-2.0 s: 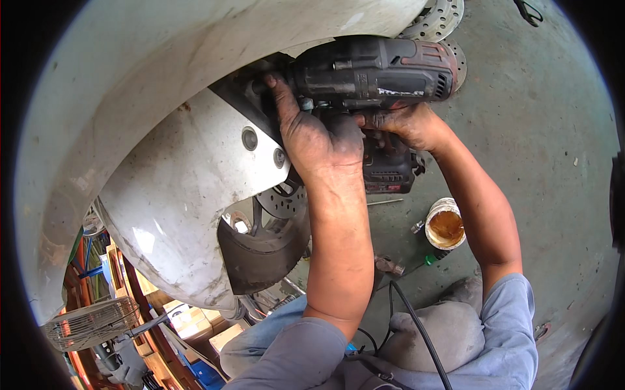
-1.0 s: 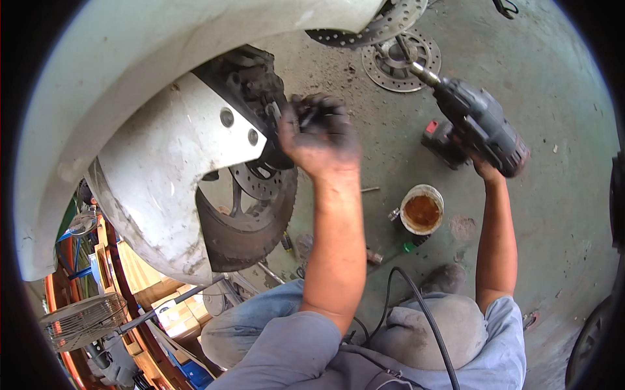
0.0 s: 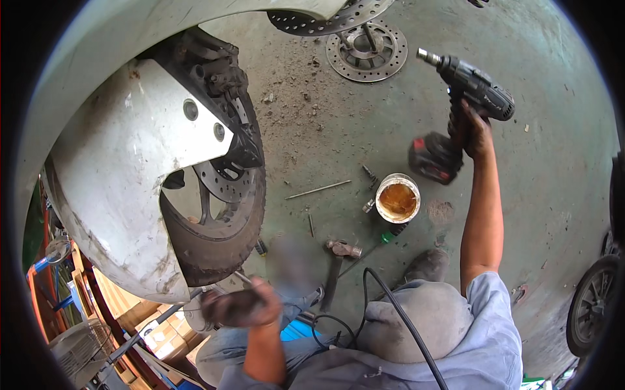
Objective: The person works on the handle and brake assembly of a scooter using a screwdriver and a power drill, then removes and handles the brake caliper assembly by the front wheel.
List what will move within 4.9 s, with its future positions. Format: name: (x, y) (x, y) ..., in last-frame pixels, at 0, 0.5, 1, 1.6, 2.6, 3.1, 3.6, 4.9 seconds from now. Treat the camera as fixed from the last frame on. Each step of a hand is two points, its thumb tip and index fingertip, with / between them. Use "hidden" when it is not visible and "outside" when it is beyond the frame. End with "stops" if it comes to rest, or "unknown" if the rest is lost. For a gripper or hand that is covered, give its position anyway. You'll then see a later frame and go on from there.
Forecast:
black cordless impact wrench: (466, 105) (444, 117) (442, 106) (442, 106) (442, 106) (442, 106) (442, 106) hidden
brake caliper assembly: (225, 79) (225, 79) (229, 91) (231, 74) (288, 93) (305, 66) hidden hidden
scooter front wheel with white fender: (193, 164) (195, 176) (187, 164) (182, 160) (193, 168) (209, 167) (228, 156) hidden
left hand: (252, 274)/(225, 292) (220, 270)/(182, 262) (186, 251)/(163, 244) (178, 237)/(163, 228) (222, 239)/(186, 242) (269, 240)/(222, 238) (275, 275)/(248, 244) (48, 190)/(55, 179)
right hand: (463, 101)/(455, 103) (435, 121)/(455, 114) (247, 104)/(233, 45) (263, 80)/(244, 31) (288, 65)/(271, 74) (317, 47)/(294, 47) (399, 88)/(388, 100) unknown

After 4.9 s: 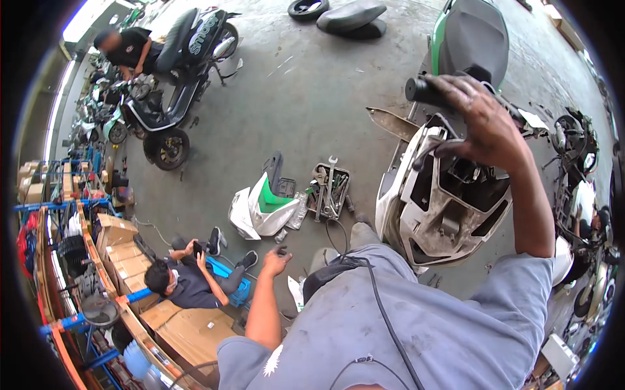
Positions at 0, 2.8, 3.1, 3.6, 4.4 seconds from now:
scooter handlebar with grey cover and paper label: (474, 97) (509, 112) stops
left hand: (291, 253)/(284, 245) (554, 169)/(558, 197) (556, 171)/(560, 196) (556, 170)/(560, 195) (553, 162)/(559, 189)
right hand: (444, 145)/(439, 75) (404, 66)/(400, 73) (410, 69)/(406, 80) (409, 69)/(403, 82) (403, 73)/(403, 69)

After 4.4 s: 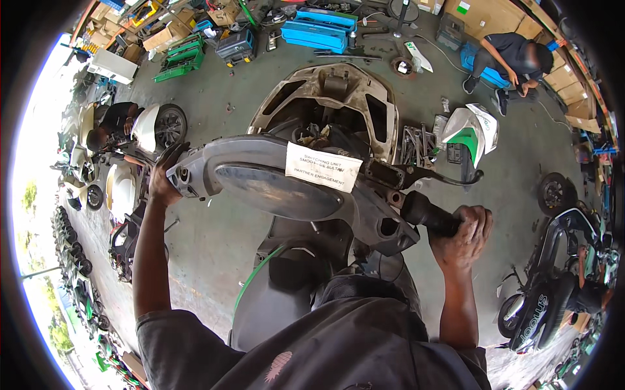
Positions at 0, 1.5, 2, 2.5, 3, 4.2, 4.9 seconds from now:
black brake lever: (444, 179) (434, 173) (435, 183) (432, 185) (433, 174) (434, 199) (435, 177)
left hand: (191, 179)/(185, 144) (191, 180)/(186, 151) (192, 180)/(186, 149) (192, 181)/(186, 150) (195, 183)/(187, 149) (328, 166)/(340, 159) (317, 143)/(330, 128)
right hand: (440, 217)/(458, 206) (430, 206)/(455, 182) (436, 213)/(453, 184) (437, 210)/(457, 198) (437, 215)/(462, 186) (428, 213)/(459, 186) (430, 199)/(455, 174)

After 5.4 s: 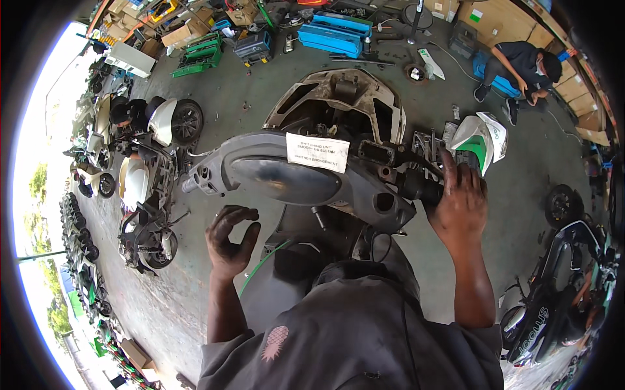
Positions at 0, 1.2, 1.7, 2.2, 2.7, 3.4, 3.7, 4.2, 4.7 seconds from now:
left hand: (255, 224)/(254, 213) (294, 261)/(285, 254) (294, 262)/(285, 255) unknown
right hand: (439, 198)/(446, 151) (435, 208)/(448, 175) (433, 203)/(448, 149) (435, 202)/(452, 160) stops

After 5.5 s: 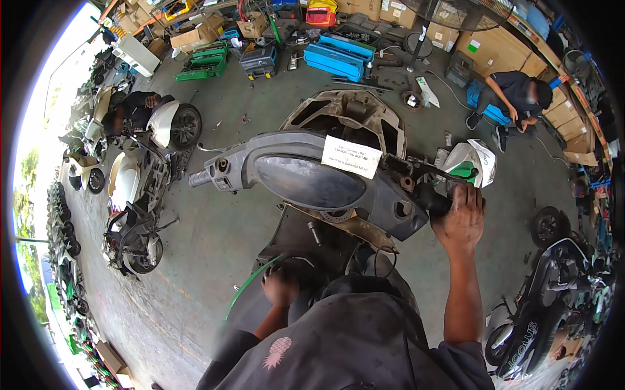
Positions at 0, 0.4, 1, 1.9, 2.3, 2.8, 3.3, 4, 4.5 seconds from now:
scooter handlebar with grey cover and paper label: (316, 180) (317, 182) (312, 181) (314, 170) (310, 190) (313, 188) (329, 181) (363, 191) (328, 189)
black brake lever: (444, 175) (436, 181) (428, 179) (430, 213) (422, 208) (419, 203) (427, 184) (435, 209) (422, 199)
left hand: (292, 274)/(283, 268) (291, 275)/(283, 269) (292, 277)/(283, 269) (420, 253)/(422, 228) (428, 221)/(427, 219) (425, 210)/(432, 218) (429, 211)/(431, 203) (437, 215)/(434, 199) (435, 214)/(433, 208)
right hand: (441, 206)/(457, 183) (438, 217)/(452, 180) (432, 213)/(444, 170) (432, 216)/(420, 200) (438, 181)/(407, 198) (473, 235)/(454, 223) (578, 222)/(571, 238) (600, 245)/(593, 252) (479, 181)/(472, 175)

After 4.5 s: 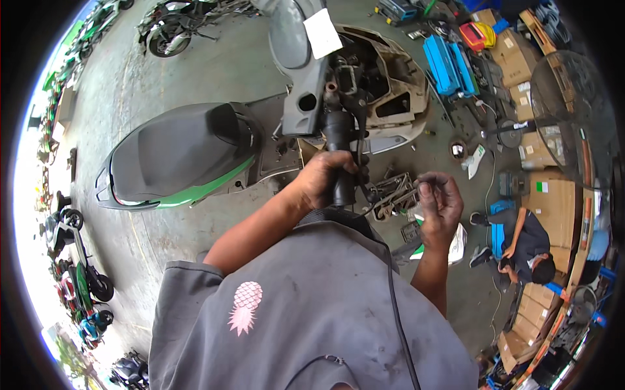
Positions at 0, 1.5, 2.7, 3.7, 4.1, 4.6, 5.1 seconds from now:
black brake lever: (361, 146) (375, 131) (333, 154) (362, 137) (372, 141) (362, 139) (355, 144)
left hand: (355, 164)/(360, 163) (357, 166)/(361, 166) (319, 184)/(336, 157) (367, 151)/(361, 163) (348, 169)/(355, 170) (363, 158)/(360, 162) (353, 164)/(351, 169)
right hand: (422, 184)/(424, 178) (384, 227)/(386, 228) (361, 239)/(361, 240) (388, 235)/(388, 237) (384, 231)/(383, 233) (383, 239)/(383, 241) (381, 236)/(383, 237)

